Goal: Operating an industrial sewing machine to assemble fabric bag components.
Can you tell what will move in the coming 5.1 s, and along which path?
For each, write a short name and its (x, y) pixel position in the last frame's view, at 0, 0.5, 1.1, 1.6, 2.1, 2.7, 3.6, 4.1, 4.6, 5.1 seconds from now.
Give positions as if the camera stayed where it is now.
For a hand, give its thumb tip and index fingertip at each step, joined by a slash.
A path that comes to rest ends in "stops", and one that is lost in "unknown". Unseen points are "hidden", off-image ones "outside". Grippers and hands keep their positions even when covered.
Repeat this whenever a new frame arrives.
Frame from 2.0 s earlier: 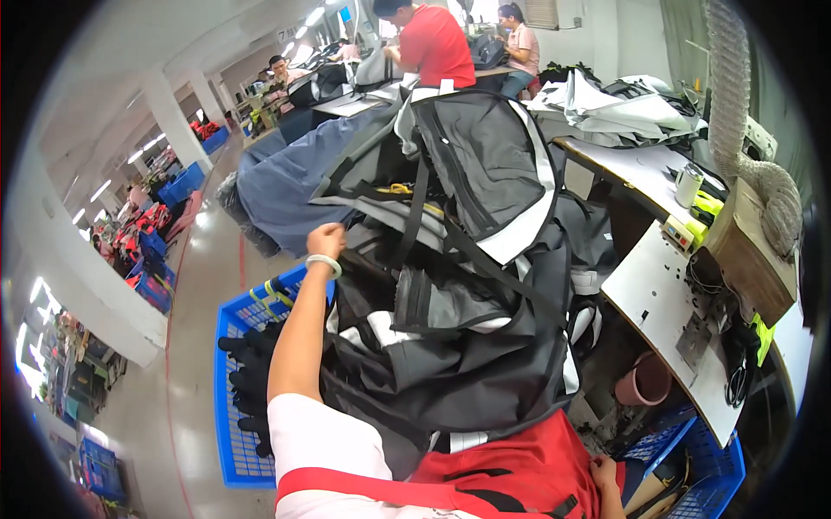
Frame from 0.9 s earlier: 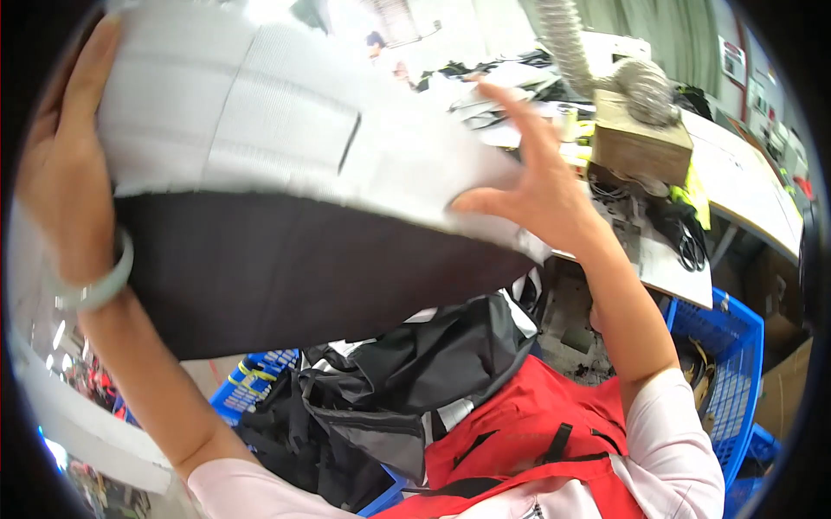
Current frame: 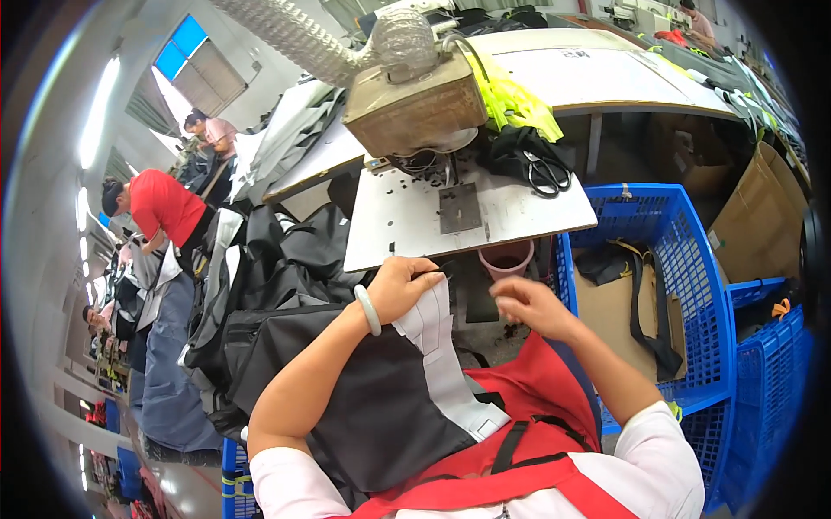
black and grey fabric bag panel: (370, 383) (398, 348) (400, 340) (404, 337) (364, 358) (289, 364) (447, 391) (457, 359) (459, 343) (465, 343)
left hand: (440, 276)/(436, 274) (452, 218)/(452, 220) (446, 210)/(444, 212) (437, 193)/(438, 193) (304, 193)/(313, 194) (83, 281)/(71, 221) (401, 277)/(402, 270) (452, 419)/(470, 371) (455, 353)/(461, 299) unknown
right hand: (500, 304)/(494, 298) (462, 208)/(461, 212) (457, 202)/(457, 208) (477, 176)/(472, 177) (506, 404)/(499, 399) (472, 329)/(462, 338) (538, 292)/(527, 285) (511, 246)/(511, 251) (476, 204)/(480, 211) (469, 197)/(473, 195)

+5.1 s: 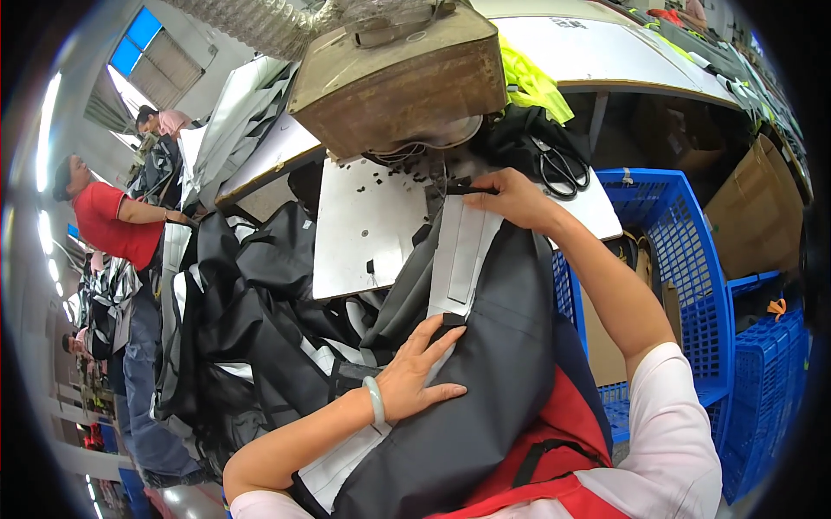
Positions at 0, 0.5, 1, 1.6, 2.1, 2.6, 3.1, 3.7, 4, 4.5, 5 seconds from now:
black and grey fabric bag panel: (461, 363) (461, 405) (493, 436) outside (491, 489) (486, 391) (501, 352) (498, 350) (525, 391) (674, 374) (642, 356)
right hand: (467, 202)/(469, 197) (573, 244)/(574, 264) (685, 337)/(683, 346) (537, 394)/(535, 374) (515, 317)/(518, 306) (482, 241)/(485, 233) (476, 221)/(482, 214) (471, 206)/(475, 198) (517, 297)/(507, 278) (771, 237)/(768, 227) (711, 336)/(710, 331)

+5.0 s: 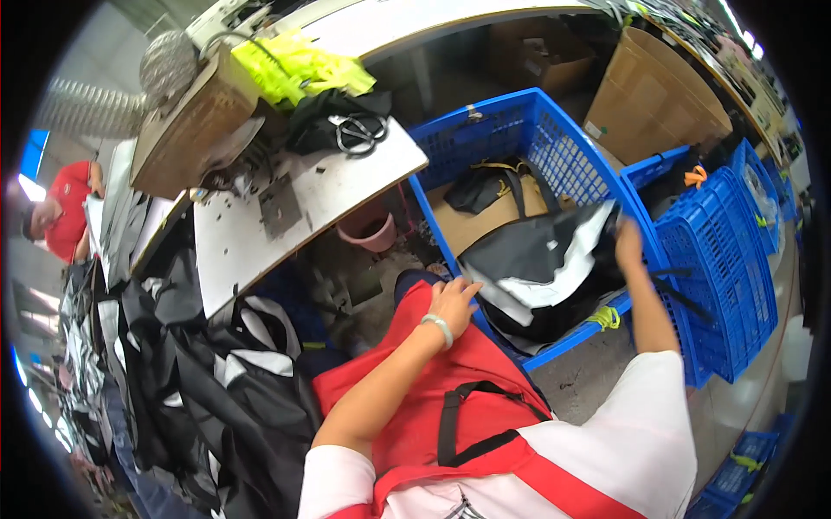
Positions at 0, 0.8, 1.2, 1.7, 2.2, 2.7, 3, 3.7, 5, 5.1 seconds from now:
black and grey fabric bag panel: hidden hidden hidden (141, 426) (141, 426) (137, 423) (136, 435) (192, 493) (203, 453) (208, 435)
left hand: (471, 299)/(473, 290) outside outside (299, 476)/(288, 465) (214, 480)/(215, 477) (153, 438)/(141, 433) (169, 454)/(168, 458) (396, 446)/(391, 442) (296, 437)/(285, 418) (292, 418)/(285, 401)
right hand: (617, 228)/(615, 224) (410, 296)/(406, 293) (408, 323)/(407, 319) (409, 316)/(408, 313) (408, 318)/(407, 316) (411, 322)/(411, 319) (407, 319)/(407, 317) (132, 412)/(146, 398) (211, 365)/(209, 354) (215, 344)/(215, 331)

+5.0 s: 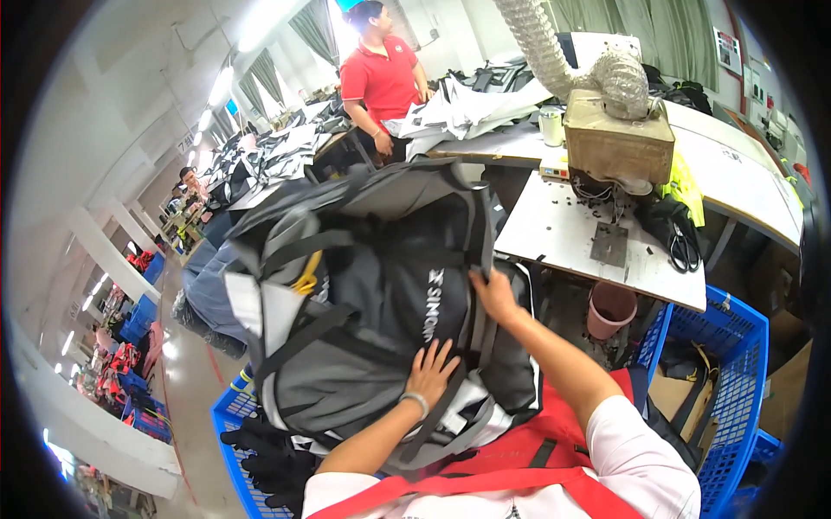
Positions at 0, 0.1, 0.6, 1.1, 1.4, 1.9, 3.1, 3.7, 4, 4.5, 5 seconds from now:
black and grey fabric bag panel: (370, 305) (388, 302) (375, 305) (401, 314) (440, 302) (494, 327) (520, 308) (524, 308) (527, 307) (525, 308) (490, 372)
left hand: (443, 376)/(457, 359) (457, 363)/(468, 349) (464, 382)/(472, 370) (356, 299)/(353, 292) (562, 442)/(550, 426) (584, 246)/(579, 237) (596, 226)/(592, 224) (595, 225)/(592, 225) (592, 225)/(590, 225) (596, 222)/(592, 221) (557, 320)/(568, 294)
right hand: (473, 274)/(475, 267) (485, 266)/(490, 259) (496, 247)/(494, 242) (522, 262)/(516, 262) (533, 272)/(527, 270) (552, 288)/(543, 288) (597, 259)/(590, 259) (596, 260)/(590, 262) (593, 262)/(586, 264) (594, 264)/(589, 262) (601, 379)/(600, 375)

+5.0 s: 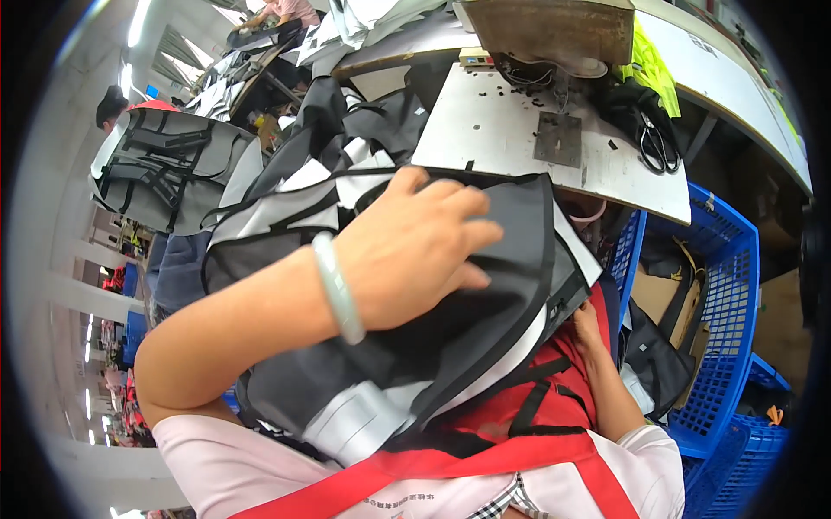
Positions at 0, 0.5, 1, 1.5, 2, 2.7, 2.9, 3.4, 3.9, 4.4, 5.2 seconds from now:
black and grey fabric bag panel: (428, 318) (410, 338) (399, 320) (459, 291) (486, 242) (489, 234) (492, 230) (495, 240) (619, 265) (636, 321) (653, 322)
black and grey fabric bag panel: (286, 234) (286, 234) (286, 234) (286, 234) (286, 234) (286, 234) (286, 234) (286, 234) (286, 234) (366, 283) (346, 272)
left hand: (472, 277)/(487, 235) (441, 296)/(455, 265) (409, 330)/(446, 310) (525, 237)/(526, 224) (543, 140)/(539, 138) (545, 126)/(537, 126) (546, 119)/(539, 116) (555, 149)/(556, 143) (660, 389)/(676, 379) (506, 352)/(517, 341) (568, 260)/(554, 256)
right hand: (571, 296)/(569, 290) (454, 412)/(440, 401) (499, 355)/(520, 348) (580, 247)/(586, 242) (586, 154)/(588, 157) (581, 140)/(583, 141) (582, 133)/(585, 136) (627, 148)/(618, 151) (719, 288)/(721, 242) (740, 355)/(739, 346) (613, 276)/(612, 277)

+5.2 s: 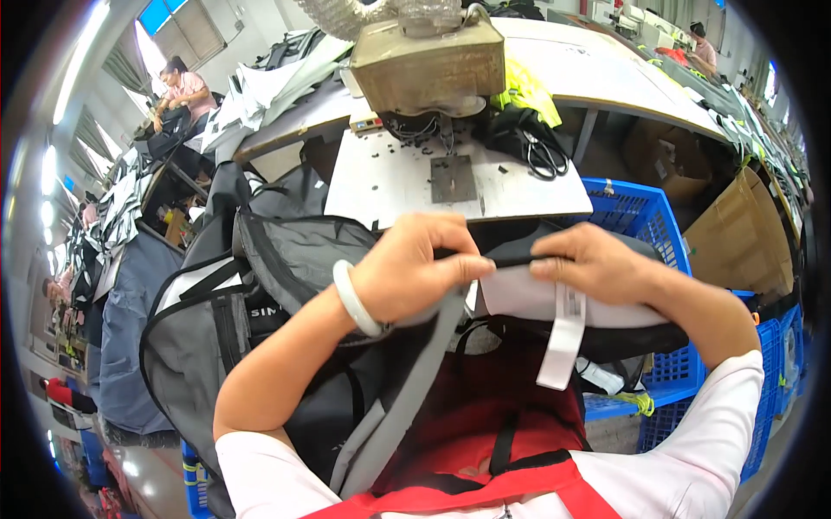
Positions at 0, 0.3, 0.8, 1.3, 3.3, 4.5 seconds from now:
black and grey fabric bag panel: (584, 298) (562, 242) (537, 197) (531, 191) (654, 268) (604, 276)
black and grey fabric bag panel: (286, 344) (298, 318) (316, 308) (310, 304) (314, 357) (342, 375)
left hand: (486, 275)/(472, 276) (461, 260)/(462, 262) (442, 173)/(440, 175) (442, 168)/(438, 170) (485, 354)/(490, 337) (391, 298)/(393, 287)
right hand: (532, 275)/(532, 278) (510, 240)/(513, 246) (488, 171)/(492, 179) (481, 167)/(484, 176) (700, 199)/(695, 190) (429, 314)/(428, 276)

